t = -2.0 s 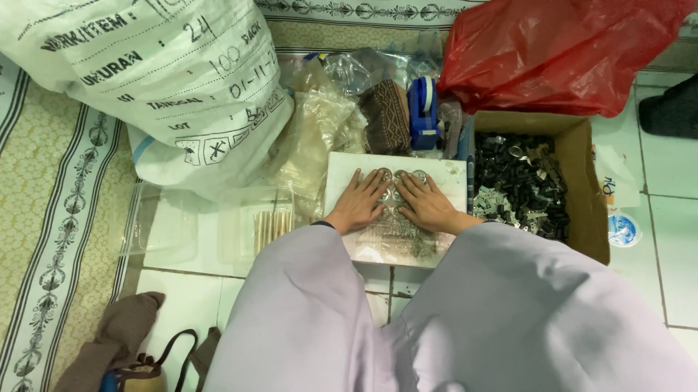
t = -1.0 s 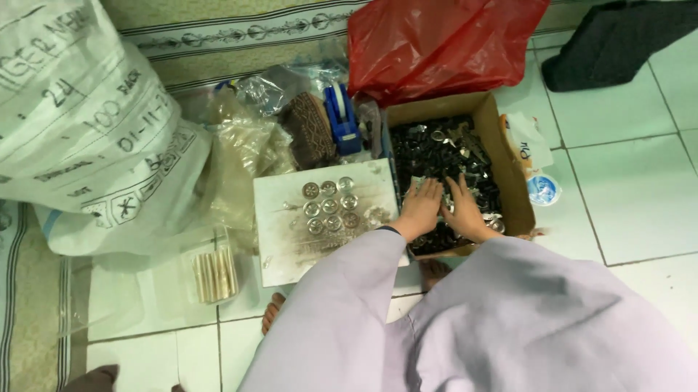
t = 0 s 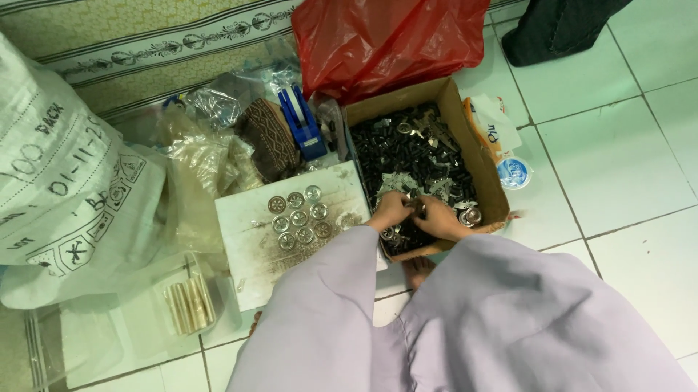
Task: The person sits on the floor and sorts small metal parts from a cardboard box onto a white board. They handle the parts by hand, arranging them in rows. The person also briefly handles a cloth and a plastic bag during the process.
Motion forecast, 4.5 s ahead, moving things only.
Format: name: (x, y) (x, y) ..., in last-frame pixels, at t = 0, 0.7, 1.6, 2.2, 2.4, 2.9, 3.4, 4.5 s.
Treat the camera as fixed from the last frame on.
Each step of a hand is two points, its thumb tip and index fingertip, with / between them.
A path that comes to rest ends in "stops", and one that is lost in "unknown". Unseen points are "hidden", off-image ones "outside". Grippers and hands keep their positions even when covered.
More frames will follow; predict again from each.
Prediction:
round silver metal disc: (416, 204) (418, 192) (301, 196) (243, 230) (244, 228) hidden hidden hidden
left hand: (413, 210)/(410, 204) (411, 192)/(408, 182) (298, 200)/(298, 197) (244, 233)/(246, 231) (251, 240)/(248, 231) (260, 238)/(257, 216) (274, 237)/(263, 213) (278, 240)/(263, 213)
right hand: (412, 217)/(416, 197) (420, 193)/(421, 180) (310, 192)/(304, 190) (276, 228)/(260, 207) (283, 233)/(268, 208) (285, 238)/(269, 211) (286, 237)/(268, 212) (287, 235)/(275, 207)

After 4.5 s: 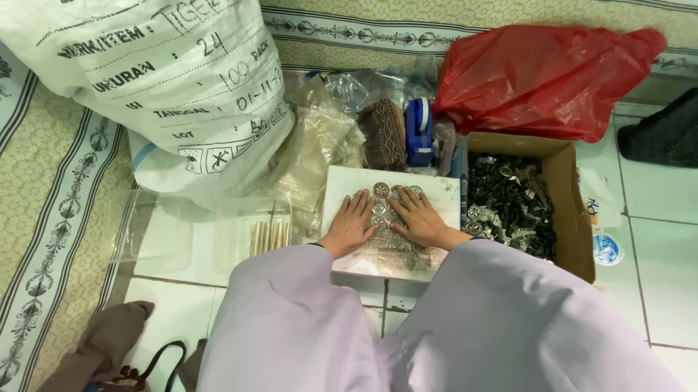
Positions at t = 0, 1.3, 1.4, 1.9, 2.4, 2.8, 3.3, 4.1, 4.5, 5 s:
small clear plastic bag: hidden (313, 162) (313, 162) (311, 169) (317, 163) (359, 159) (425, 186) (405, 164) (392, 151) (313, 133)
left hand: (379, 226)/(374, 199) (314, 188)/(308, 172) (310, 189)/(307, 174) (316, 189)/(317, 190) (329, 170)/(323, 159) (367, 172)/(369, 168) (423, 183)/(428, 178) (386, 160)/(378, 165) (387, 168)/(384, 168) (270, 135)/(267, 133)
right hand: (389, 225)/(386, 198) (317, 181)/(320, 167) (317, 184)/(319, 169) (321, 187)/(320, 168) (329, 166)/(322, 159) (381, 159)/(377, 151) (435, 179)/(429, 159) (417, 171)/(412, 170) (394, 163)/(378, 160) (391, 208)/(387, 190)

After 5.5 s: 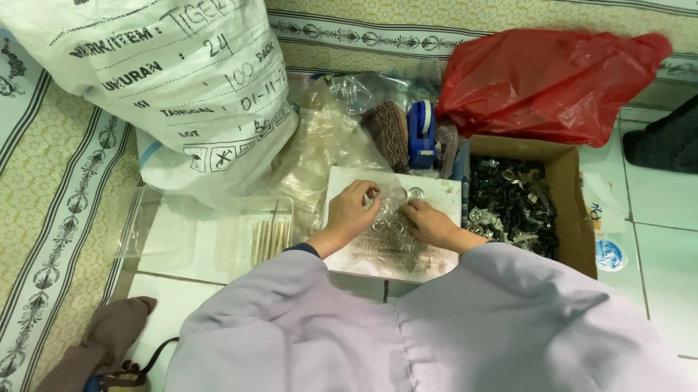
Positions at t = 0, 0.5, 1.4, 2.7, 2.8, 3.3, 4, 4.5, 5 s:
small clear plastic bag: (388, 199) (390, 201) (388, 194) (380, 184) (370, 176) (372, 167) (355, 156) (369, 187) (388, 199)
round silver metal disc: (416, 193) (416, 193) hidden hidden hidden (396, 176) hidden hidden hidden
left hand: (379, 195)/(378, 193) (380, 202)/(380, 197) (391, 196)/(391, 192) (366, 163)/(365, 160) (360, 157)/(360, 156) (361, 165)/(360, 168) (337, 153)/(336, 149) (368, 176)/(367, 172) (377, 195)/(375, 193)
right hand: (410, 230)/(403, 209) (410, 229)/(408, 212) (399, 196)/(395, 195) (416, 231)/(406, 218) (418, 233)/(411, 218) (391, 184)/(396, 178) (409, 147)/(410, 140) (405, 240)/(394, 220) (395, 241)/(394, 222)

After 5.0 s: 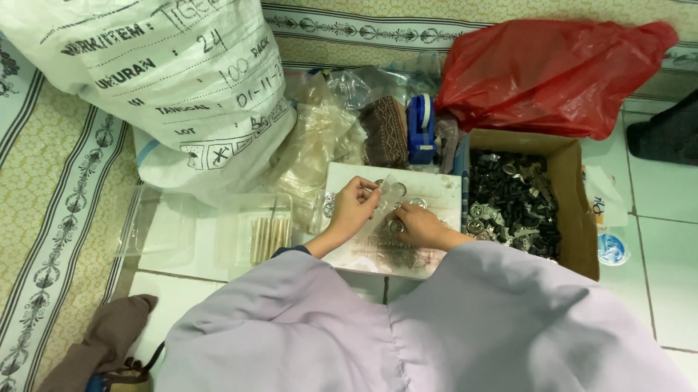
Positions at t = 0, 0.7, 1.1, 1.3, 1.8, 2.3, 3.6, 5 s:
small clear plastic bag: (389, 196) (389, 201) (367, 184) (323, 160) (386, 177) (390, 186) (389, 203) (380, 202)
round silver metal disc: (397, 224) (400, 190) hidden hidden hidden hidden hidden hidden
round silver metal disc: (418, 204) (418, 204) (418, 204) (418, 204) (413, 182) hidden hidden hidden
left hand: (378, 192)/(376, 190) (380, 191)/(378, 190) (346, 170)/(345, 171) (308, 153)/(305, 157) (372, 172)/(370, 171) (388, 180)/(386, 179) (384, 200)/(383, 197) (366, 195)/(367, 193)
right hand: (397, 237)/(395, 218) (397, 190)/(408, 189) (406, 169)/(407, 167) (417, 208)/(419, 193) (411, 182)/(414, 177) (399, 183)/(404, 172) (393, 223)/(390, 208) (407, 212)/(409, 204)

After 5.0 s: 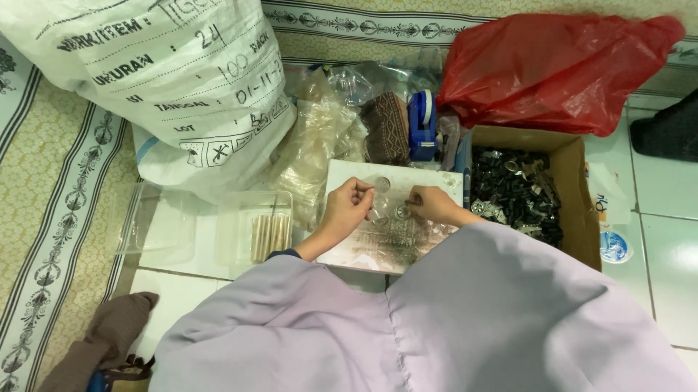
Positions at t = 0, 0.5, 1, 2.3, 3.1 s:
small clear plastic bag: (384, 200) (389, 199) (335, 188) (374, 184) (376, 189)
round silver metal disc: (402, 211) (396, 184) hidden hidden hidden
left hand: (371, 194)/(372, 191) (384, 186)/(385, 184) (312, 175)/(314, 174) (354, 175)/(357, 173) (355, 176)/(356, 175)
right hand: (411, 210)/(413, 202) (391, 192)/(397, 181) (403, 218)/(405, 201) (396, 156)/(394, 156) (395, 190)/(394, 181)

